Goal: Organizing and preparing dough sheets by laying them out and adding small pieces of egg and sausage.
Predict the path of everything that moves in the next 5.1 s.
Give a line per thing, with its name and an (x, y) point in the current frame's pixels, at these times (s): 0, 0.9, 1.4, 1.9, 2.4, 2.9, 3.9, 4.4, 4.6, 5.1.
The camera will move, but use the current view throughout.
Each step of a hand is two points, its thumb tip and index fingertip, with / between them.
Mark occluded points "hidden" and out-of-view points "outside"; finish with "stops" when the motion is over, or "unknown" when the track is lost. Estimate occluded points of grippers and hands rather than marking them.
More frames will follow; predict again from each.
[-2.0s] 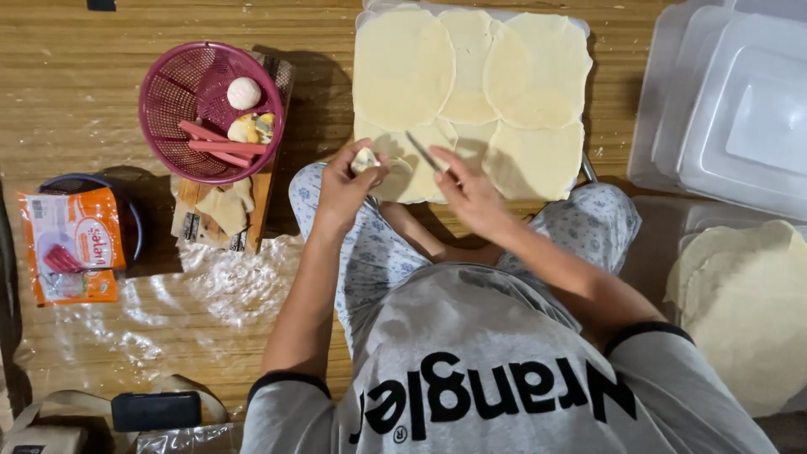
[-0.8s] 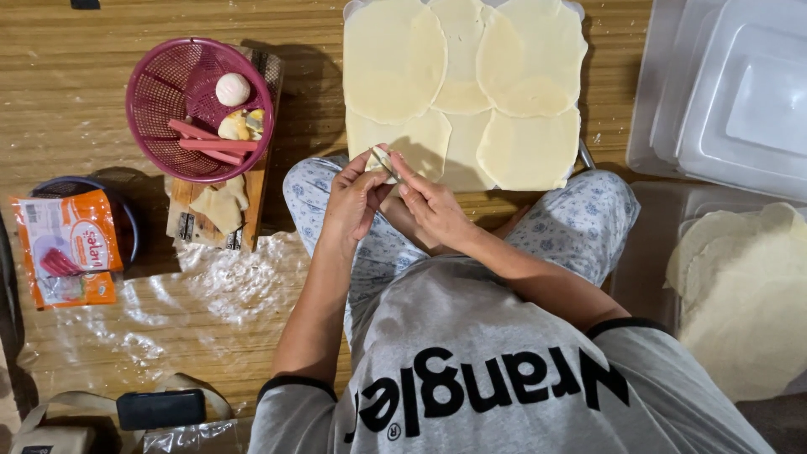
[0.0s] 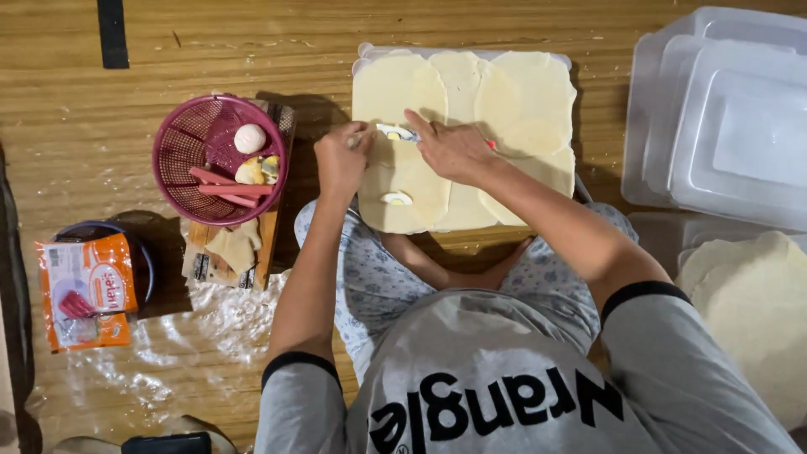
red-handled knife: (431, 139) (454, 134) (415, 199) (419, 206) (430, 198) (498, 149) (517, 152) (487, 204) (461, 208) (456, 212)
boiled egg chunk: hidden hidden (397, 180) (400, 187) (412, 182) hidden hidden (439, 180) (435, 188) (437, 195)
boiled egg slice: (395, 131) (389, 134) (404, 147) stops
left hand: (372, 133)/(366, 124) (378, 139)/(366, 127) (400, 196)/(403, 160) (404, 202)/(408, 167) (418, 198)/(421, 163) (434, 140)/(434, 138) (445, 141)/(446, 146) (442, 189)/(445, 160) (438, 200)/(440, 166) (443, 203)/(448, 175)
right hand: (423, 144)/(410, 112) (447, 140)/(433, 111) (419, 207)/(411, 180) (425, 212)/(413, 185) (436, 210)/(424, 188) (490, 153)/(480, 118) (508, 153)/(493, 124) (482, 201)/(474, 179) (464, 213)/(455, 188) (462, 219)/(448, 195)

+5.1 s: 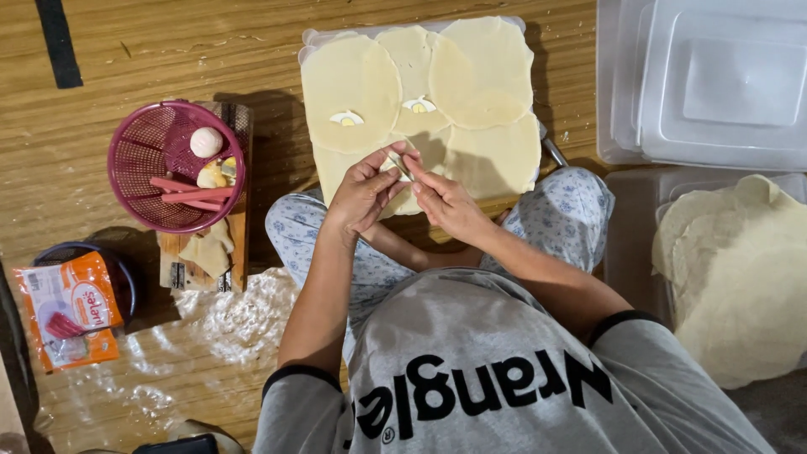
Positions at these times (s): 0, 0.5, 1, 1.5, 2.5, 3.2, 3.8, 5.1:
red-handled knife: (412, 179) (439, 166) (519, 114) (522, 111) (493, 151) (430, 185) (432, 185) (543, 170)
boiled egg chunk: (392, 164) (413, 150) hidden hidden (431, 143) (412, 163) (412, 167) hidden
left hand: (399, 171)/(401, 144) (424, 161)/(426, 133) (460, 111)/(458, 93) (462, 113)/(465, 113) (421, 140)/(430, 118) (405, 158)/(410, 139) (413, 165)/(418, 144) (485, 170)/(489, 169)
right hand: (419, 185)/(403, 163) (441, 174)/(429, 146) (504, 120)/(495, 79) (507, 117)/(484, 94) (494, 157)/(492, 128) (435, 182)/(423, 157) (436, 189)/(425, 161) (525, 176)/(503, 158)

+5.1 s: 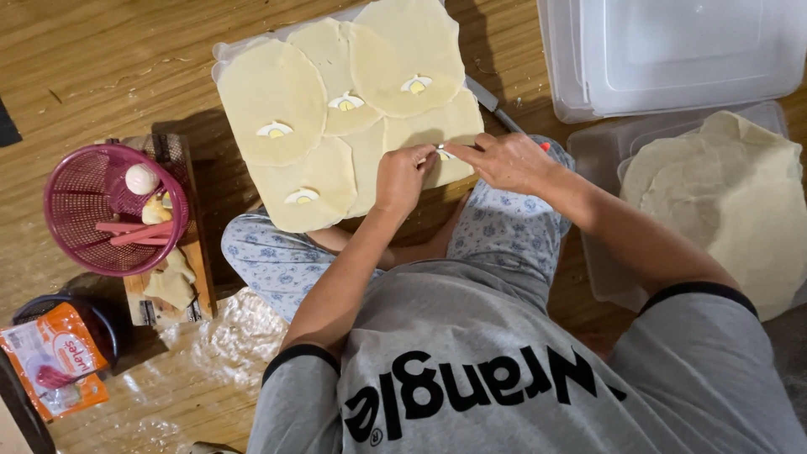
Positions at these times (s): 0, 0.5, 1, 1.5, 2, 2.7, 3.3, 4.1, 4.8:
red-handled knife: (492, 148) (501, 140) (503, 137) (495, 143) (425, 155) (374, 158) (394, 161) (283, 182) (311, 194)
pink sausage stick: (141, 233) (141, 233) (141, 233) (141, 233) (141, 233) (141, 233) (101, 231) (159, 193) (259, 172)
left hand: (431, 157)/(436, 154) (429, 158)/(426, 165) (355, 187)/(361, 160) (383, 182)/(385, 157) (366, 180)/(358, 148) (364, 171)/(358, 171) (159, 216)/(153, 211) (185, 208)/(179, 191) (263, 181)/(267, 164)
right hand: (474, 157)/(448, 141) (488, 144)/(461, 122) (491, 144)/(482, 107) (482, 151)/(470, 115) (414, 171)/(416, 147) (377, 172)/(382, 163) (385, 173)/(385, 149) (300, 189)/(279, 176) (294, 185)/(277, 166)

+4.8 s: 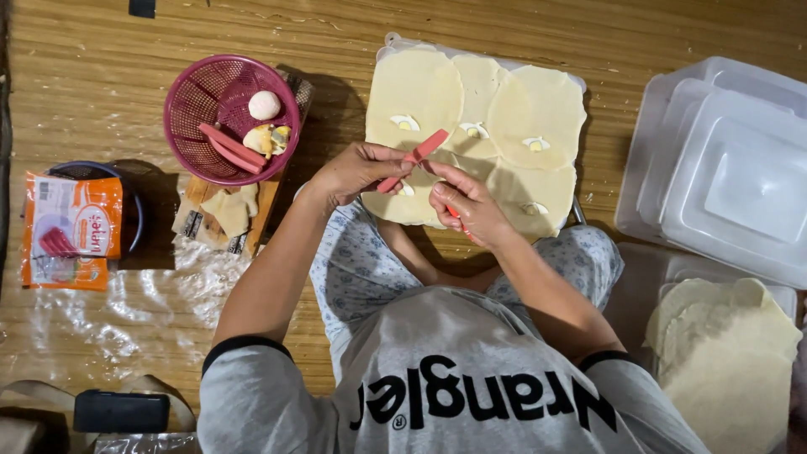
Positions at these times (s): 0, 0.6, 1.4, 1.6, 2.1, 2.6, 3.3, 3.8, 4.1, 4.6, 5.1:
red-handled knife: (445, 199) (446, 201) (465, 195) (458, 210) (454, 209) (456, 205) (454, 197) (453, 197) (452, 197) (453, 200) (493, 204)
pink sausage stick: (412, 160) (415, 162) (431, 165) (436, 170) (436, 175) (442, 174) (437, 167) (437, 170) (436, 173) (437, 171) (465, 151)
left hand: (408, 169)/(410, 157) (412, 165)/(413, 156) (420, 154)/(424, 144) (430, 169)/(431, 153) (433, 177)/(430, 158) (441, 178)/(438, 160) (434, 168)/(432, 150) (433, 171)/(433, 152) (433, 175)/(433, 156) (436, 175)/(433, 157) (467, 165)/(467, 152)
right hand: (439, 185)/(425, 163) (440, 186)/(431, 163) (469, 185)/(459, 163) (457, 194)/(454, 166) (453, 197)/(450, 168) (456, 198)/(455, 168) (459, 188)/(455, 165) (453, 192)/(446, 171) (452, 195)/(446, 173) (451, 197)/(447, 170) (498, 187)/(487, 176)

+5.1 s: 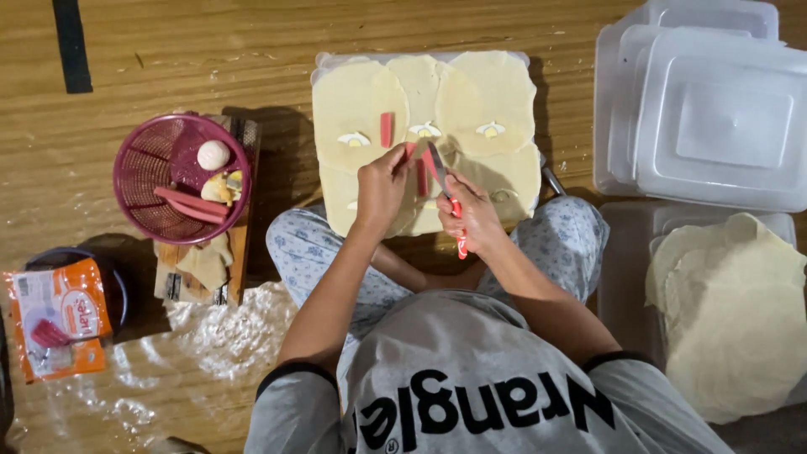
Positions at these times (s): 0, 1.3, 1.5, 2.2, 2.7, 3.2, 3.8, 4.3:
red-handled knife: (449, 195) (413, 173) (418, 184) (415, 191) (431, 189) (407, 188) (407, 198) (414, 211)
short pink sausage piece: (387, 129) (392, 150) (398, 163) (399, 169) (396, 175) (390, 167) (391, 171) (375, 176)
left hand: (415, 163)/(412, 150) (387, 157)/(384, 140) (392, 167)/(388, 150) (396, 175)/(391, 161) (389, 173)/(385, 158) (389, 171)/(383, 157) (390, 174)/(384, 161) (380, 184)/(377, 172)
right hand: (450, 178)/(437, 169) (410, 173)/(403, 146) (417, 183)/(410, 155) (419, 193)/(412, 164) (432, 178)/(424, 152) (406, 190)/(400, 167) (405, 194)/(397, 167) (410, 192)/(397, 176)

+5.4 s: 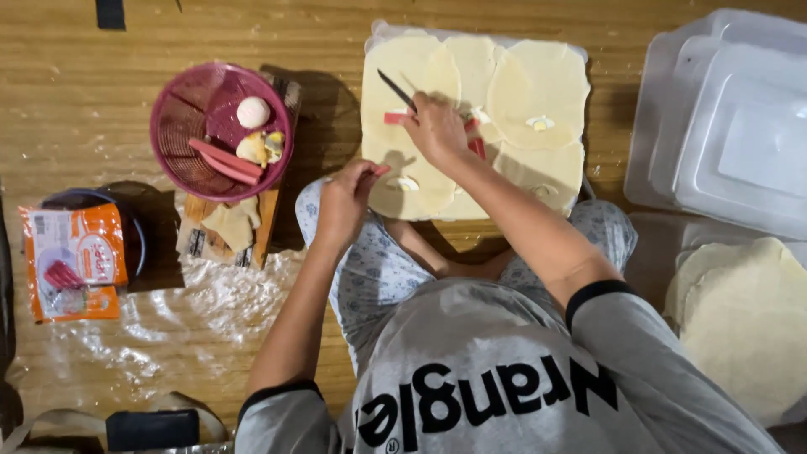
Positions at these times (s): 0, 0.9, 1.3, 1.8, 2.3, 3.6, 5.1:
red-handled knife: (415, 106) (474, 136) (498, 116) (536, 126) (573, 135) hidden hidden
pink sausage stick: (469, 125) (459, 142) (470, 123) stops
short pink sausage piece: (380, 172) (386, 189) (389, 196) stops
pink sausage strip: (480, 149) (480, 149) (480, 149) (490, 163) (551, 145) (555, 140) (555, 140)
pink sausage strip: (503, 180) (503, 180) (503, 180) (503, 180) (503, 180) (503, 180) (535, 211)
left hand: (378, 178)/(383, 173) (444, 164)/(438, 167) (460, 167)/(454, 161) (471, 174)/(464, 163) (476, 165)/(482, 151) (481, 159)/(480, 159) (472, 211)/(470, 199)
right hand: (404, 119)/(416, 115) (479, 141)/(472, 135) (482, 134)/(483, 128) (488, 162)/(498, 159) (551, 149)/(552, 140) (482, 174)/(488, 164) (486, 207)/(494, 202)

